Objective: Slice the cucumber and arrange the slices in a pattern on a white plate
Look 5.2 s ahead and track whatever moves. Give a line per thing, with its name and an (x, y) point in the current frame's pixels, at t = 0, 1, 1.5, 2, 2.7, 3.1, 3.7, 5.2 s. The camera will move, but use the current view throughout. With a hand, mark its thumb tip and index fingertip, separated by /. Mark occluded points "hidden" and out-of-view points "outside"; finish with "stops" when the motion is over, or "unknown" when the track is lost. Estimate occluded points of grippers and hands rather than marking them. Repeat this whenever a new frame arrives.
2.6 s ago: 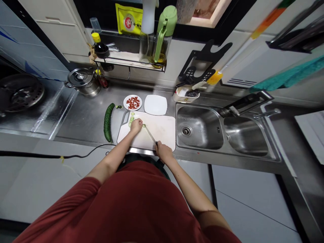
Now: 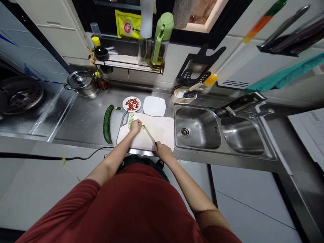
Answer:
kitchen knife with black handle: (151, 138) (155, 141) (159, 137) stops
thin cucumber slice: (143, 126) (143, 127) (143, 128) (130, 127) stops
thin cucumber slice: (132, 115) (132, 115) (132, 115) (132, 115) (132, 115) (132, 115) (132, 115) (144, 126)
left hand: (140, 125)/(141, 124) (142, 128)/(143, 126) (142, 129)/(141, 129) (130, 128)/(129, 128) (128, 129)/(129, 128) (126, 125)/(127, 124) (131, 116)/(130, 115) (142, 125)/(144, 124)
right hand: (156, 146)/(157, 146) (159, 150)/(162, 150) stops

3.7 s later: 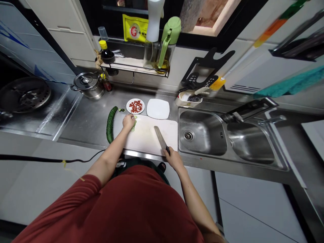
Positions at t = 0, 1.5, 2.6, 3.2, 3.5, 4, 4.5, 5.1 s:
kitchen knife with black handle: (161, 140) (160, 141) (154, 142) (153, 142) stops
thin cucumber slice: (135, 117) (147, 129) stops
left hand: (134, 118)/(134, 117) (145, 128)/(147, 127) stops
right hand: (164, 150)/(167, 152) (162, 151)/(165, 153) (158, 153)/(161, 153) (157, 153)/(159, 153) (157, 152)/(159, 152) stops

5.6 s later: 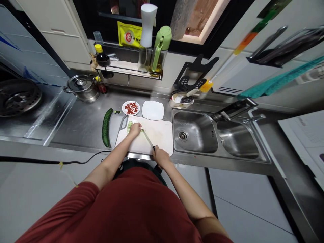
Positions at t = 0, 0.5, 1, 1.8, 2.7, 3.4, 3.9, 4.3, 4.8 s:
kitchen knife with black handle: (149, 140) (149, 140) (149, 141) (151, 144) (152, 145) (152, 145) (168, 138) (168, 137) (168, 135)
thin cucumber slice: (142, 130) (142, 130) (143, 130) (143, 130) (138, 133) (128, 134) stops
left hand: (140, 129)/(141, 127) (140, 129)/(141, 127) (140, 129)/(141, 127) (141, 131)/(142, 128) (137, 133)/(137, 133) (127, 134)/(127, 133) (127, 134)/(127, 133) (126, 133)/(127, 131) (138, 123)/(138, 121)
right hand: (154, 151)/(155, 150) (154, 151)/(155, 150) (154, 151)/(156, 151) (155, 155)/(157, 155) (156, 155)/(158, 156) (157, 155)/(159, 155) (168, 145)/(169, 147) unknown

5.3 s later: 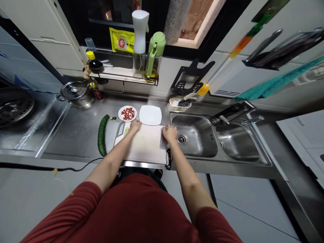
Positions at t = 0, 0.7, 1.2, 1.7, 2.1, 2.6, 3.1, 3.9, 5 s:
white squarish plate: (150, 115) (151, 115) (150, 119) (146, 132) (144, 138) (144, 139) stops
thin cucumber slice: (125, 141) (125, 141) (125, 141) (125, 141) (125, 141) (125, 141) (125, 141) (125, 141) (139, 136)
left hand: (141, 123)/(139, 122) (140, 122)/(141, 122) (139, 124)/(139, 124) (134, 140)/(133, 141) (134, 146)/(132, 146) (134, 148)/(131, 148) (132, 147)/(131, 148) (124, 142)/(123, 142) (140, 136)/(136, 131)
right hand: (164, 128)/(167, 128) (160, 123)/(161, 124) (161, 126)/(162, 128) (157, 140)/(158, 141) (155, 147)/(157, 148) (155, 149)/(156, 150) (155, 148)/(156, 149) (156, 148)/(158, 146) (142, 135)/(141, 136)

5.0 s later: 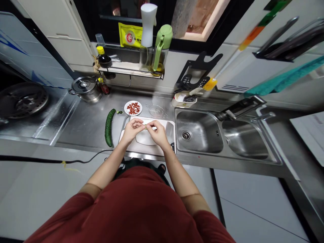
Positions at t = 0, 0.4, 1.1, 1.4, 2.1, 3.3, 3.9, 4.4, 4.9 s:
left hand: (145, 126)/(142, 122) (144, 123)/(144, 131) (147, 126)/(146, 126) (147, 127)/(145, 124) (149, 125)/(149, 122) stops

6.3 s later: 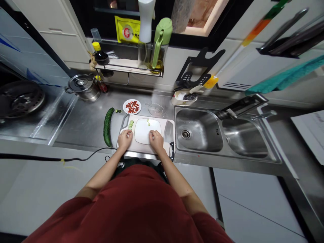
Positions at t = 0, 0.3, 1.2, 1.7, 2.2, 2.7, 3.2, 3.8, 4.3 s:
thin cucumber slice: (130, 129) (130, 129) (129, 130) (134, 127) (142, 125) (143, 123) stops
left hand: (131, 134)/(131, 132) (128, 134)/(126, 132) (128, 132)/(128, 131) (134, 128)/(132, 127) (143, 127)/(140, 124) (141, 121)/(145, 124) (143, 125)/(145, 120) (145, 127)/(143, 119) (146, 126)/(144, 120)
right hand: (150, 134)/(150, 132) (152, 135)/(150, 133) (152, 136)/(151, 134) (152, 133)/(151, 132) (145, 123)/(145, 124) (146, 121)/(145, 123) (146, 122)/(145, 124) (146, 126)/(147, 128) (147, 124)/(149, 126)

